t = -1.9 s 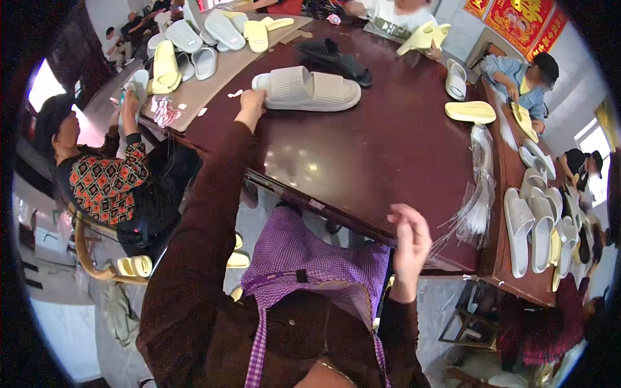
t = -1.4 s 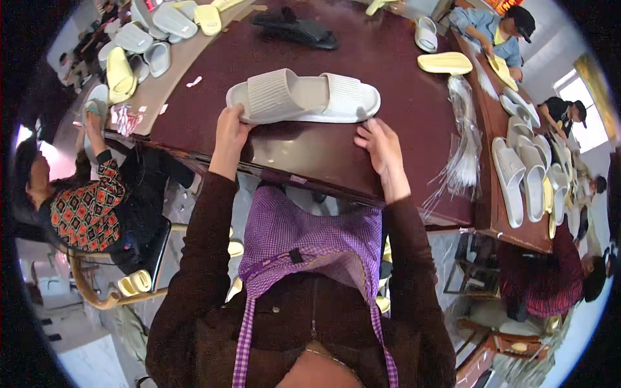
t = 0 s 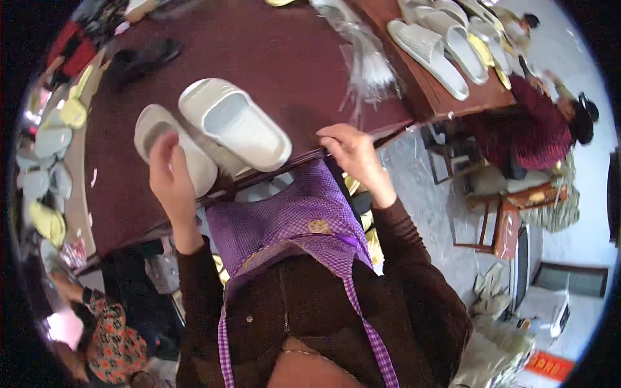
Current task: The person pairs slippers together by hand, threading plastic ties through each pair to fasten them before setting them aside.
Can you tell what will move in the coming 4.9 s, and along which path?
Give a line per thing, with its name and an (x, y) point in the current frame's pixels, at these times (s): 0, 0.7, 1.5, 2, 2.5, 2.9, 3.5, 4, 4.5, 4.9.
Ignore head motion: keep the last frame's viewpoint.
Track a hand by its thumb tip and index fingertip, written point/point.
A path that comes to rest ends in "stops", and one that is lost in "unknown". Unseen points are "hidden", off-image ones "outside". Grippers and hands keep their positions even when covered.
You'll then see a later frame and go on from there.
clear plastic tie: hidden hidden (375, 122) (424, 139) (414, 85) (361, 105) (284, 176) (224, 139) (215, 88) (206, 94)
left hand: (179, 148)/(173, 133) (274, 169)/(276, 156) (351, 146)/(359, 127) (353, 134)/(353, 112) (352, 139)/(351, 117) (309, 134)/(306, 112) (250, 194)/(241, 191) (224, 162)/(219, 171) (218, 141)/(215, 140) (201, 139)/(197, 138)
right hand: (326, 141)/(324, 130) (355, 143)/(353, 130) (388, 140)/(388, 129) (497, 190)/(497, 171) (489, 181)/(491, 163) (447, 136)/(445, 117) (289, 101)/(287, 93) (231, 120)/(228, 111) (222, 67)/(227, 64) (209, 75)/(214, 73)

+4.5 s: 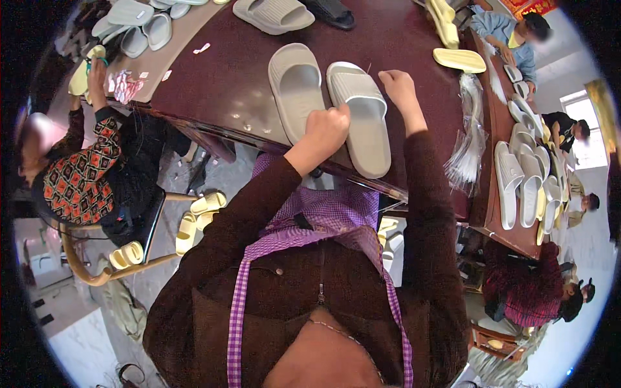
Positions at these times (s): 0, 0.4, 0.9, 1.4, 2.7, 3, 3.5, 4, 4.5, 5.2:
grey slipper: (296, 92) (296, 92) (297, 89) (296, 91) (312, 105) (312, 105) (312, 105) (312, 105) (312, 105) (324, 104)
grey slipper: (361, 118) (361, 118) (361, 118) (361, 118) (361, 118) (361, 118) (361, 118) (361, 118) (361, 118) (371, 102)
clear plastic tie: (367, 82) (354, 80) (319, 56) (309, 51) (365, 67) (362, 64) (356, 66) (357, 69) (358, 62) hidden
left hand: (341, 120)/(339, 118) (330, 108)/(327, 104) (316, 96)/(317, 92) (317, 97)/(318, 93) (356, 71)/(354, 69) (355, 67)/(355, 68) (354, 63)/(354, 65) (356, 68)/(355, 68) (351, 62)/(355, 58) (300, 106)/(301, 99)
right hand: (380, 73)/(383, 73) (363, 67)/(365, 68) (320, 48)/(319, 48) (305, 48)/(306, 49) (372, 66)/(370, 64) (367, 68)/(366, 66) (360, 73)/(357, 72) (360, 74)/(359, 75) (369, 66)/(370, 64) (346, 94)/(357, 99)

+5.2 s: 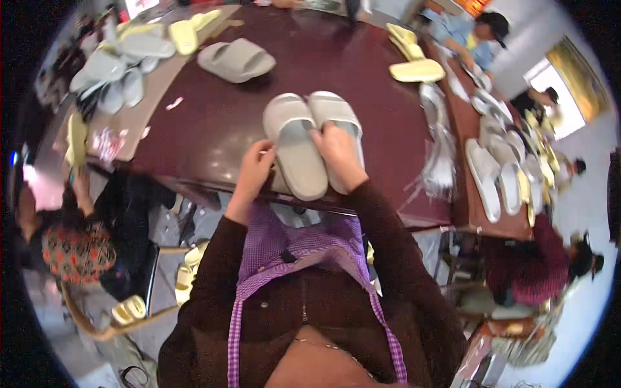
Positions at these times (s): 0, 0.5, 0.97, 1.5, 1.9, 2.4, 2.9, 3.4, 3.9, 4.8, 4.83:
grey slipper: (295, 145) (446, 91) hidden hidden hidden hidden hidden hidden hidden hidden hidden
grey slipper: (339, 134) (481, 105) hidden hidden hidden hidden hidden hidden hidden hidden hidden
grey slipper: (225, 59) (225, 59) (225, 59) (226, 60) (285, 107) (306, 124) (278, 139) (252, 135) (268, 150) stops
grey slipper: (247, 61) (247, 61) (247, 61) (257, 63) (322, 125) (355, 166) (331, 176) (366, 184) (331, 159) stops
left hand: (273, 150)/(273, 142) (262, 156)/(263, 150) (248, 80)/(229, 69) (259, 73)/(235, 52) (320, 146)/(290, 107) (270, 135)/(264, 126) (240, 128)/(250, 128) (218, 106)/(225, 104) (248, 104)/(244, 98) (337, 218)/(339, 209) (344, 225)/(346, 217)
right hand: (314, 131)/(326, 134) (460, 95)/(462, 97) (412, 167)/(411, 160) (368, 185)/(368, 180) (358, 178)/(360, 165) (376, 187)/(372, 179) (364, 198)/(357, 184) (422, 175)/(420, 168) (367, 108)/(368, 103) (397, 223)/(398, 210) (397, 222)/(398, 209)

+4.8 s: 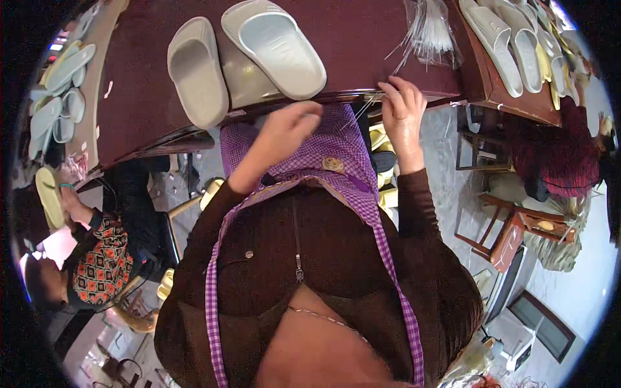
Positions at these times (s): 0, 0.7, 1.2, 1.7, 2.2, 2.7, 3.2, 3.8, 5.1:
clear plastic tie: (367, 105) (379, 98) (386, 90) (352, 73) (257, 100) (265, 110) (225, 119) (232, 95) (293, 99)
clear plastic tie: hidden (384, 103) (392, 92) (365, 81) (265, 114) (266, 120) outside (147, 21) (147, 21)
left hand: (314, 119)/(316, 108) (363, 111)/(365, 116) (376, 110)/(377, 122) (319, 115)/(314, 131) (245, 141)/(240, 158) (255, 133)/(248, 154) (200, 129)/(201, 145) (226, 120)/(227, 138) (247, 107)/(264, 104)
right hand: (388, 101)/(384, 83) (397, 92)/(397, 72) (398, 88)/(399, 69) (421, 65)/(423, 51) (424, 65)/(425, 52) (361, 57)/(354, 38) outside (279, 41)/(256, 25) (326, 58)/(324, 62)

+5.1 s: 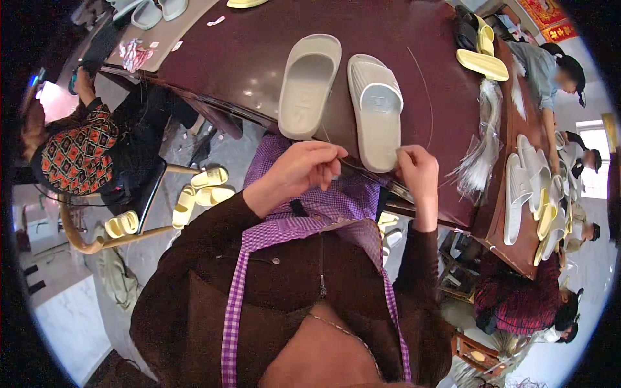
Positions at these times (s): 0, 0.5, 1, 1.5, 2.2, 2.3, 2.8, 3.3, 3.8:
clear plastic tie: (364, 166) (365, 126) (372, 104) (387, 74) (342, 46) (338, 43) (357, 32) (362, 35) (354, 34)
left hand: (332, 147)/(343, 154) (348, 134)/(359, 138) (350, 100)/(358, 103) (353, 89)/(360, 93) (336, 78)/(339, 84) (338, 78)/(340, 84) (343, 59)/(341, 67) (354, 42)/(352, 40) (349, 32)/(351, 33)
right hand: (404, 152)/(400, 152) (379, 98)/(385, 104) (377, 97)/(379, 100) (401, 63)/(406, 65) (343, 35)/(343, 37) (337, 37)/(338, 38) (358, 35)/(358, 36) (365, 35)/(363, 35) (357, 39)/(356, 38)

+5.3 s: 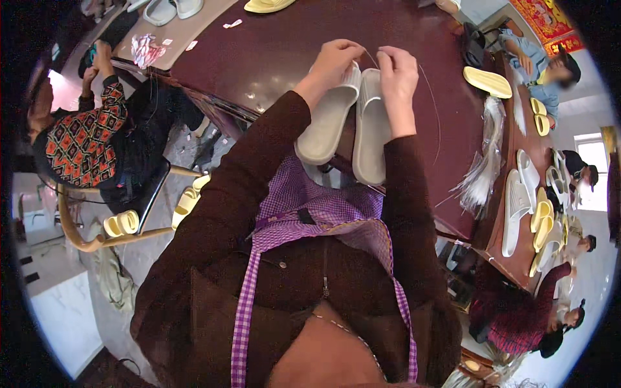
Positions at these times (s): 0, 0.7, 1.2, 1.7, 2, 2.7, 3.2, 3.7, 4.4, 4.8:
grey slipper: (328, 116) (336, 105) (557, 159) hidden hidden hidden hidden hidden hidden hidden
grey slipper: (372, 128) (383, 116) (560, 181) hidden hidden hidden hidden hidden hidden hidden
yellow slipper: (264, 5) (264, 5) (264, 5) (264, 5) outside (315, 30) (346, 88) (320, 98) (330, 101) (332, 98)
yellow slipper: outside outside outside outside outside (381, 17) (421, 118) (429, 148) (385, 133) (385, 133)
left hand: (361, 49)/(363, 49) (292, 56)/(294, 51) (298, 54)/(300, 49) (273, 23)/(274, 25) (257, 9)/(260, 10) (273, 44)/(278, 45) (302, 80)/(306, 81) (323, 38)/(327, 34) (305, 76)/(307, 68) (368, 149)/(376, 139)
right hand: (387, 51)/(388, 49) (358, 95)/(366, 100) (568, 187)/(568, 181) (437, 168)/(437, 162) (400, 158)/(400, 155) (408, 153)/(407, 144) (444, 139)/(435, 135) (467, 123)/(462, 119) (421, 195)/(423, 183) (418, 202)/(421, 196)

